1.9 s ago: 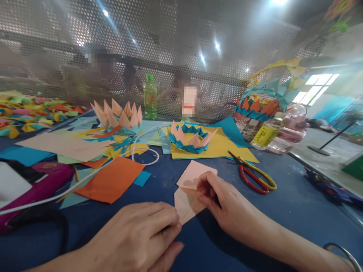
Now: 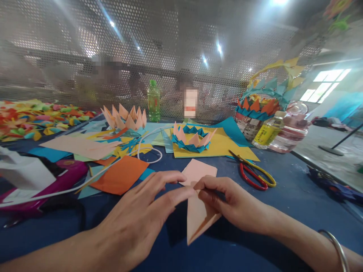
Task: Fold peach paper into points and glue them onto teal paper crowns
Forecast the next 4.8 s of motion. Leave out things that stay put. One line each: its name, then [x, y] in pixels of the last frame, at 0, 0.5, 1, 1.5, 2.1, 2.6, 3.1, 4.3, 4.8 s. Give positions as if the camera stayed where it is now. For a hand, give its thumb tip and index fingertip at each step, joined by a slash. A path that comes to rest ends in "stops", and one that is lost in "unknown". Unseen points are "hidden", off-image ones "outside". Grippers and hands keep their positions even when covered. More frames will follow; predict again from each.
folded peach paper: [199, 214] [180, 199] [183, 205] [187, 205] [188, 204] [185, 205] [186, 204] [185, 204] [181, 204]
left hand: [162, 201]/[189, 192] [165, 201]/[175, 200] [175, 211]/[182, 217] [182, 217]/[191, 224] [184, 208]/[187, 220] [177, 209]/[176, 217] [184, 204]/[191, 204] [177, 200]/[183, 200] [172, 201]/[187, 187]
right hand: [200, 193]/[195, 202] [194, 214]/[201, 203] [202, 204]/[195, 215] [197, 218]/[197, 220] [195, 210]/[203, 218] [199, 209]/[203, 219] [199, 209]/[202, 217] [206, 210]/[193, 205] [205, 212]/[183, 217]

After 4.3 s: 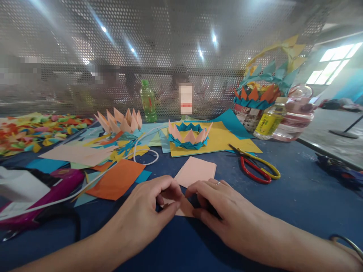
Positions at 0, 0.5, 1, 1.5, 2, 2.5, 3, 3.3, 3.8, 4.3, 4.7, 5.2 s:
folded peach paper: [181, 206] [177, 205] [175, 206] [174, 203] [175, 198] [181, 204] [178, 202] [181, 206] [181, 209] [182, 209] [173, 160] [170, 152]
left hand: [173, 202]/[180, 201] [167, 203]/[182, 188] [156, 206]/[179, 190] [177, 228]/[171, 222] [189, 259]/[198, 208] [178, 235]/[196, 208] [179, 239]/[196, 212] [185, 243]/[191, 204] [200, 262]/[184, 202] [186, 218]/[178, 190] [184, 171]/[176, 170] [182, 153]/[175, 151]
right hand: [203, 210]/[189, 206] [203, 212]/[180, 219] [205, 215]/[178, 219] [202, 215]/[180, 221] [204, 218]/[194, 228] [208, 223]/[211, 235] [212, 220]/[201, 225] [215, 225]/[198, 228] [216, 232]/[208, 240] [209, 215]/[193, 218] [187, 154]/[182, 153] [168, 167]/[177, 173]

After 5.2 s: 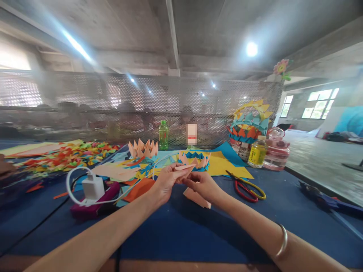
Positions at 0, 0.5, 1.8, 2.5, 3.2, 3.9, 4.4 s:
folded peach paper: [184, 170] [189, 176] [188, 174] [188, 174] [186, 179] [185, 194] [187, 193]
left hand: [192, 170]/[187, 170] [193, 171]/[191, 171] [191, 173]/[187, 176] [189, 172]/[185, 175] [188, 179]/[185, 181] [182, 196]/[184, 194] [184, 198]/[184, 206]
right hand: [182, 180]/[188, 185] [193, 174]/[194, 177] [194, 172]/[191, 174] [192, 177]/[191, 177] [190, 182]/[191, 183] [192, 199]/[190, 202] unknown

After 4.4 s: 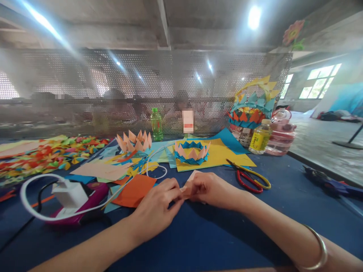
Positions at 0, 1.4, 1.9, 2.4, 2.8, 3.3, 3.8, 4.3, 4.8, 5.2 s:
folded peach paper: [185, 191] [183, 194] [185, 194] [186, 196] [191, 200] [193, 203] [191, 199] stops
left hand: [181, 198]/[182, 206] [180, 196]/[176, 194] [176, 197]/[176, 197] [176, 197]/[182, 201] [176, 203]/[192, 210] [179, 224]/[199, 221] [181, 220]/[198, 225] [181, 223]/[197, 226] [180, 224]/[196, 227] [175, 222]/[200, 214]

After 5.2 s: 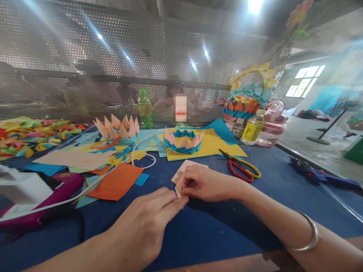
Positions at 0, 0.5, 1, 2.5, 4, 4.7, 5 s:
folded peach paper: [180, 190] [181, 190] [182, 187] [182, 186] [175, 165] [174, 169] [170, 170]
left hand: [162, 215]/[190, 205] [167, 215]/[183, 217] [170, 215]/[190, 213] [174, 204]/[184, 209] [176, 176]/[169, 179] [178, 174]/[173, 171] [176, 173]/[170, 177]
right hand: [185, 192]/[184, 198] [185, 192]/[184, 197] [188, 186]/[185, 188] [184, 178]/[182, 171] [188, 150]/[185, 159] [176, 172]/[177, 176] [174, 174]/[173, 167]

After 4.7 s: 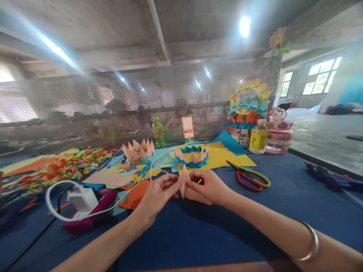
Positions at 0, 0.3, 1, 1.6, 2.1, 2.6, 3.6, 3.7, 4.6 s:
folded peach paper: [184, 181] [180, 181] [178, 181] [176, 186] [175, 187] [176, 183] [175, 185] [176, 187] [178, 187]
left hand: [186, 184]/[183, 183] [185, 183]/[181, 187] [180, 178]/[181, 181] [176, 176]/[177, 184] [173, 172]/[172, 179] [169, 167]/[175, 177] [178, 180]/[177, 184] [180, 181]/[178, 185] [181, 188]/[183, 181]
right hand: [185, 183]/[187, 187] [184, 185]/[184, 179] [184, 194]/[189, 200] [180, 202]/[190, 204] [179, 203]/[189, 205] [181, 199]/[188, 204] [181, 197]/[187, 198] [181, 196]/[186, 197] [179, 193]/[189, 190]

